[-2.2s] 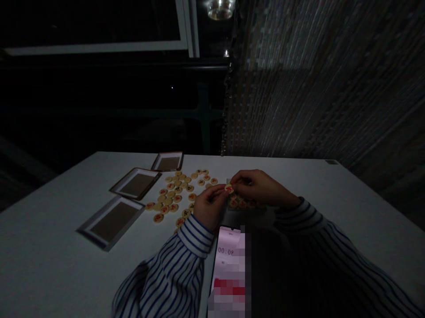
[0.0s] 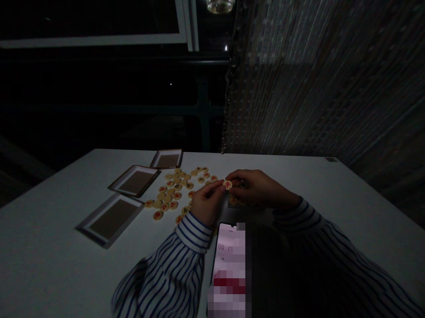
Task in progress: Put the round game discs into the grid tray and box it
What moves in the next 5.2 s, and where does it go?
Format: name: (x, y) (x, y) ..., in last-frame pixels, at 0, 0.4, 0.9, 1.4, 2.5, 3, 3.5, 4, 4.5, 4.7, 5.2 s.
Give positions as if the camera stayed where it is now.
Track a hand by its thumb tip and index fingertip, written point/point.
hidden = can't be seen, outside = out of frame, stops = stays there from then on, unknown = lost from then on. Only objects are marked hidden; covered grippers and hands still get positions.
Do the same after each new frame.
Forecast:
round wooden game disc with red character: (227, 185) (228, 184) (229, 183) (239, 176) (256, 180) (256, 183) stops
left hand: (227, 187)/(225, 181) (226, 185)/(225, 180) (225, 185)/(225, 180) (232, 198)/(231, 189) (231, 205)/(231, 195) stops
right hand: (231, 189)/(225, 182) (230, 188)/(224, 181) (232, 188)/(226, 179) (242, 180)/(237, 171) (257, 183)/(254, 179) (258, 185)/(254, 182) stops

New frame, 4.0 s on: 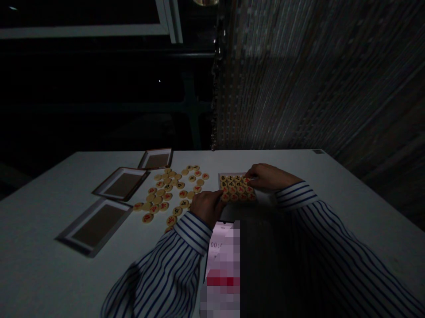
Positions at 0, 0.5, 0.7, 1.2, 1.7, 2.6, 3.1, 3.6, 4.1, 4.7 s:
right hand: (250, 182)/(244, 179) (250, 181)/(244, 180) (249, 181)/(244, 179) (251, 182)/(245, 181) (251, 182)/(246, 183) (250, 182)/(246, 182) (251, 182)/(245, 181) (250, 180)/(245, 179) (249, 171)/(246, 172) (247, 170)/(245, 171)

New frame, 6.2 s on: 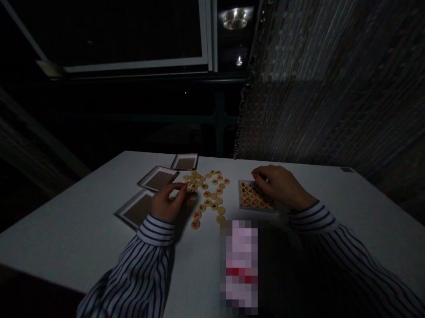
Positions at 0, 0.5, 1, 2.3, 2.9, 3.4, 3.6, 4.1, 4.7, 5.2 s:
round wooden game disc with red character: (196, 223) (196, 223) (196, 223) (196, 224) (194, 218) (191, 210) (191, 208) (192, 206) (205, 196) (222, 188)
left hand: (185, 187)/(185, 187) (172, 191)/(173, 190) (187, 207)/(186, 205) (197, 231)/(194, 221) (194, 223)/(195, 215) (191, 213)/(192, 203) (192, 212)/(191, 203) (194, 209)/(193, 201) (206, 202)/(206, 193) (222, 193)/(222, 184)
right hand: (256, 176)/(252, 175) (230, 176)/(227, 175) (205, 191)/(205, 192) (202, 208)/(203, 210) (202, 208)/(204, 210) (202, 208)/(204, 209) (204, 206)/(205, 207) (209, 197)/(209, 198) (228, 186)/(226, 185) (239, 180)/(237, 180)

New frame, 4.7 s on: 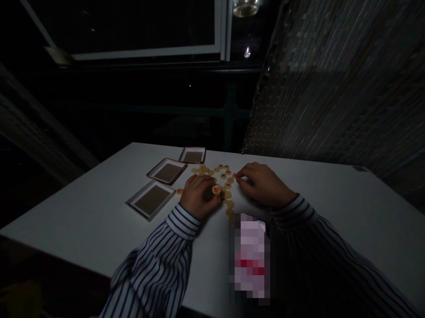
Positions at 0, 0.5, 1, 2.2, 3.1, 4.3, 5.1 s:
round wooden game disc with red character: (216, 189) (234, 182) (245, 177) (251, 188) (250, 182) stops
left hand: (216, 195)/(216, 186) (234, 187)/(234, 178) (244, 181)/(244, 173) (250, 191)/(251, 186) (250, 185)/(247, 180) (244, 180)/(243, 176) (245, 180)/(244, 177)
right hand: (240, 180)/(237, 178) (252, 174)/(249, 174) (261, 167)/(258, 169) (255, 185)/(252, 186) (255, 181)/(251, 179) (248, 184)/(243, 178) (249, 185)/(244, 178)

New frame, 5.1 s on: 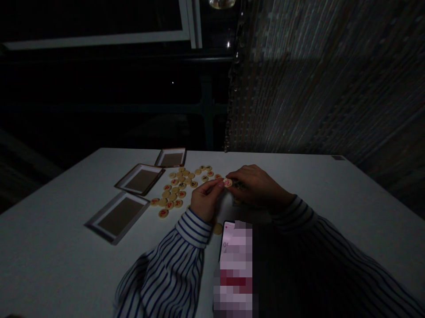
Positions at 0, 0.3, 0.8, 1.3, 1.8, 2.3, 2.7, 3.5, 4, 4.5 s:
round wooden game disc with red character: (228, 183) (235, 177) (250, 173) (252, 179) (251, 183) stops
left hand: (225, 183)/(224, 179) (227, 186)/(226, 180) (235, 201)/(235, 191) (235, 203)/(235, 194) stops
right hand: (229, 188)/(225, 181) (237, 183)/(233, 174) (253, 177)/(249, 170) (252, 182)/(250, 178) (254, 185)/(250, 182) (256, 185)/(252, 183) stops

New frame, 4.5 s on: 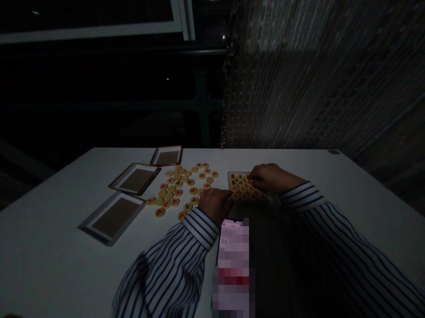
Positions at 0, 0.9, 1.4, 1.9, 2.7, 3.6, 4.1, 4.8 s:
left hand: (232, 200)/(232, 194) (233, 203)/(232, 194) (232, 202)/(232, 195) (232, 202)/(231, 195) (222, 189)/(221, 183) (171, 186)/(171, 188) (160, 197)/(162, 194) (167, 208)/(167, 199)
right hand: (253, 182)/(250, 182) (258, 176)/(255, 178) (257, 176)/(255, 178) (257, 176)/(255, 179) (256, 167)/(250, 160) (236, 173)/(229, 166) (199, 180)/(196, 176) (184, 197)/(179, 193)

